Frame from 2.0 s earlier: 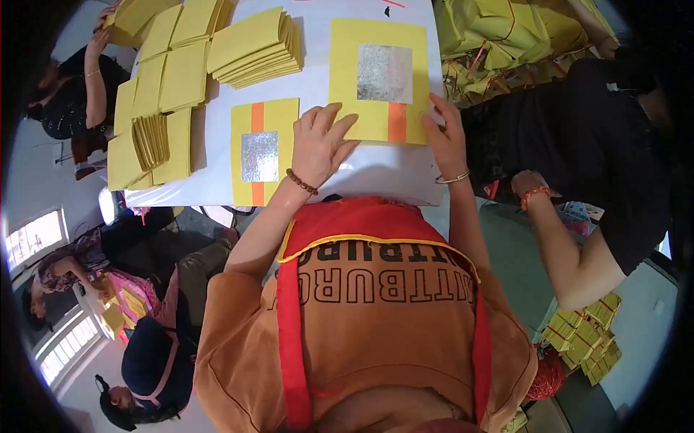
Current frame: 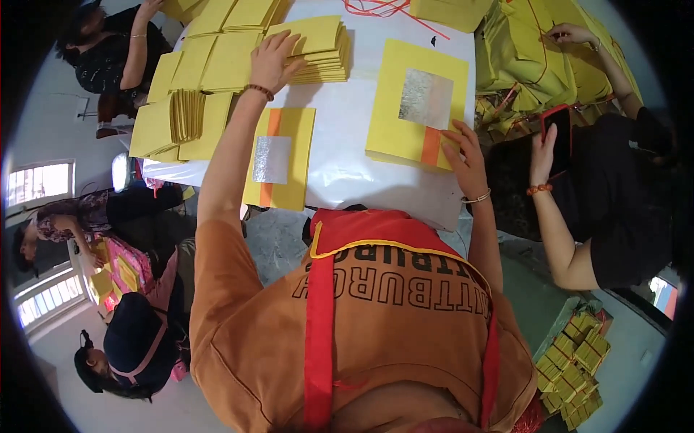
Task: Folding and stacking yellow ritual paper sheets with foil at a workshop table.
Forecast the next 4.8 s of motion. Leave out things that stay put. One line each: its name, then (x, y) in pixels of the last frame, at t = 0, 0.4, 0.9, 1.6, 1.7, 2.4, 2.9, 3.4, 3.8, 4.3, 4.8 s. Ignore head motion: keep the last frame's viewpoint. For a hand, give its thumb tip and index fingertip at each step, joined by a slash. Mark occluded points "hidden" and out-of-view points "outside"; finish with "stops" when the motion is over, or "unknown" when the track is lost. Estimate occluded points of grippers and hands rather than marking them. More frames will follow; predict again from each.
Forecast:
stack of folded yellow papers: (309, 47) (312, 51) (313, 51) (313, 51) (314, 50) (315, 52) (310, 49) (313, 46) (317, 12) stops
left hand: (300, 58)/(295, 35) (311, 60)/(310, 44) (309, 69)/(312, 42) (309, 69)/(313, 42) (310, 70)/(316, 40) (311, 73)/(318, 37) (308, 77)/(316, 46) (308, 68)/(327, 44) (311, 35)/(332, 8) (307, 25)/outside (338, 36)/(342, 14)

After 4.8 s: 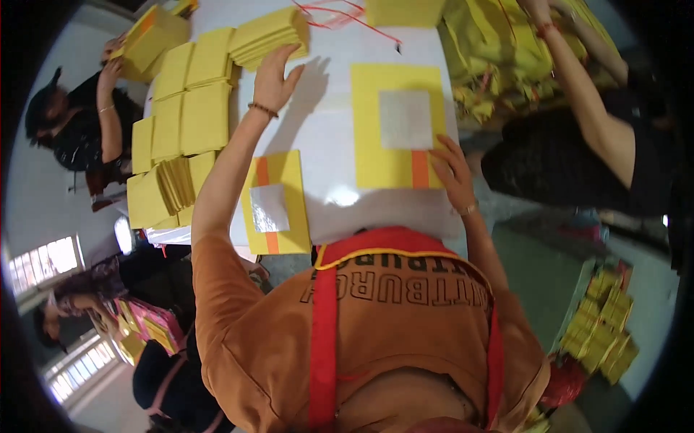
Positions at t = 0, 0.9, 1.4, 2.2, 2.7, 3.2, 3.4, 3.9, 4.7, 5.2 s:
yellow foil paper sheet: (399, 123) (401, 122) (399, 120) (400, 125) (402, 122) (403, 146) (401, 135) stops
left hand: (301, 71)/(300, 47) (384, 157)/(381, 153) (379, 152)/(377, 155) (384, 157)/(381, 154) (354, 142)/(374, 126) (362, 170)/(364, 164) (365, 145)/(362, 150) (366, 140)/(353, 128) (414, 157)/(420, 131) (390, 135)/(391, 109)
right hand: (435, 165)/(431, 152) (454, 152)/(433, 144) (432, 163)/(431, 143) (434, 165)/(433, 144) (438, 154)/(438, 136) (440, 178)/(434, 167) (435, 153)/(436, 145) (434, 146)/(434, 135) (433, 148)/(436, 132) (394, 197)/(394, 153)

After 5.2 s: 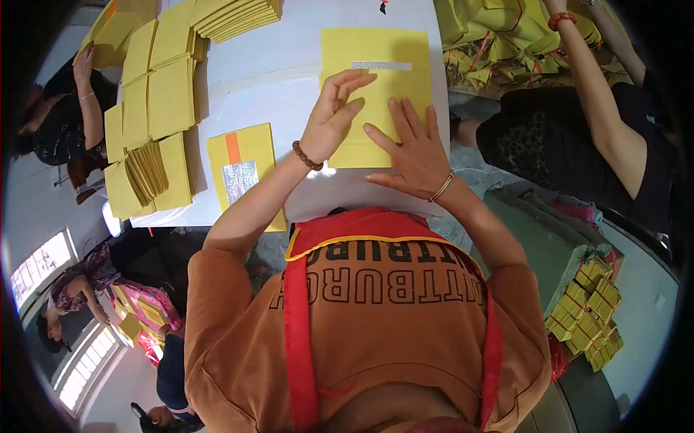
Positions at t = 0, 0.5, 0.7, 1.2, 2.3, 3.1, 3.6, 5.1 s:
yellow foil paper sheet: (375, 105) (378, 105) (378, 105) (283, 61) (249, 50) (241, 53) stops
yellow foil paper sheet: (375, 49) (375, 49) (375, 49) (375, 49) (375, 49) (380, 94) (379, 95) (381, 136)
left hand: (367, 108)/(368, 78) (377, 140)/(383, 99) (375, 135)/(385, 98) (275, 64)/(288, 44) (257, 61)/(251, 48) (368, 155)/(370, 144) (362, 143)/(359, 138) (338, 159)/(343, 146)
right hand: (372, 176)/(372, 126) (398, 171)/(400, 130) (409, 162)/(410, 123) (448, 133)/(449, 104) (424, 146)/(424, 120) (436, 115)/(422, 117) (435, 115)/(420, 114) (425, 157)/(418, 145)

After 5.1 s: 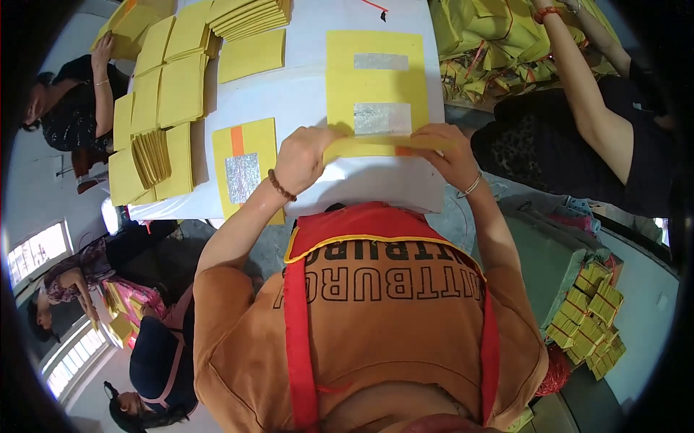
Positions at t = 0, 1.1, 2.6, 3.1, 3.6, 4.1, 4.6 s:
yellow foil paper sheet: (378, 124) (378, 100) (375, 100) (377, 97) (247, 47) (254, 58) (257, 58)
left hand: (338, 147)/(343, 136) (339, 92)/(329, 79) (378, 138)/(382, 101) (389, 118)/(403, 88) (244, 56)/(250, 30) (256, 74)/(264, 48) (257, 80)/(266, 50)
right hand: (420, 150)/(413, 138) (416, 114)/(416, 102) (405, 132)/(403, 97) (427, 99)/(422, 73) (416, 133)/(415, 109) (414, 134)/(414, 113) (413, 134)/(413, 115)

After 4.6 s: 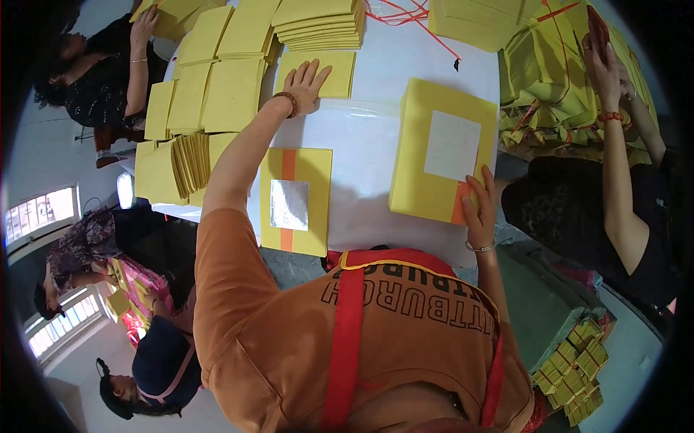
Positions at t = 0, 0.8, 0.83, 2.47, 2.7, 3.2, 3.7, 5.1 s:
yellow foil paper sheet: (446, 150) (446, 150) (446, 150) (446, 148) (445, 145) (446, 189) (443, 161) (447, 165)
left hand: (312, 97)/(328, 67) (406, 187)/(423, 166) (409, 195)/(426, 174) (418, 183)/(414, 180) (387, 167)/(420, 154) (392, 199)/(415, 193) (408, 152)/(405, 153) (433, 180)/(447, 148)
right hand: (465, 197)/(469, 178) (466, 189)/(470, 174) (466, 189)/(470, 175) (467, 189)/(471, 182) (466, 186)/(471, 177) (473, 211)/(468, 201) (471, 185)/(477, 161) (429, 207)/(434, 168)

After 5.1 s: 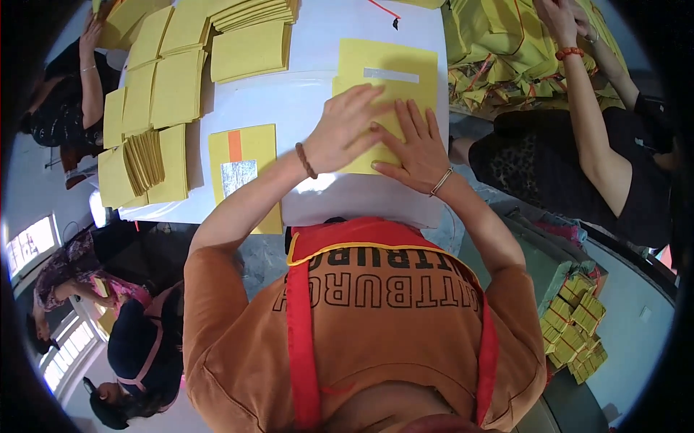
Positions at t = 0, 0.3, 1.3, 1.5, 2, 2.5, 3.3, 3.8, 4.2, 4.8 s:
yellow foil paper sheet: (385, 114) (384, 110) (250, 51) stops
yellow foil paper sheet: (388, 61) (388, 61) (388, 61) (388, 61) (388, 61) (388, 107) (384, 103) (389, 113) (389, 125) (381, 112)
left hand: (375, 134)/(385, 99) (383, 143)/(398, 117) (257, 73)/(253, 51) (269, 79)/(264, 55) (263, 71)/(262, 47) (374, 165)/(383, 145) (370, 136)/(364, 139) (341, 136)/(363, 119) (343, 140)/(334, 137) (346, 111)/(341, 118)
right hand: (378, 164)/(377, 123) (454, 110)/(442, 85) (454, 131)/(450, 121) (450, 133)/(448, 122) (421, 141)/(424, 127) (425, 136)/(417, 129) (426, 139)/(418, 130) (424, 141)/(424, 125) (420, 156)/(418, 140) (417, 126)/(422, 110)

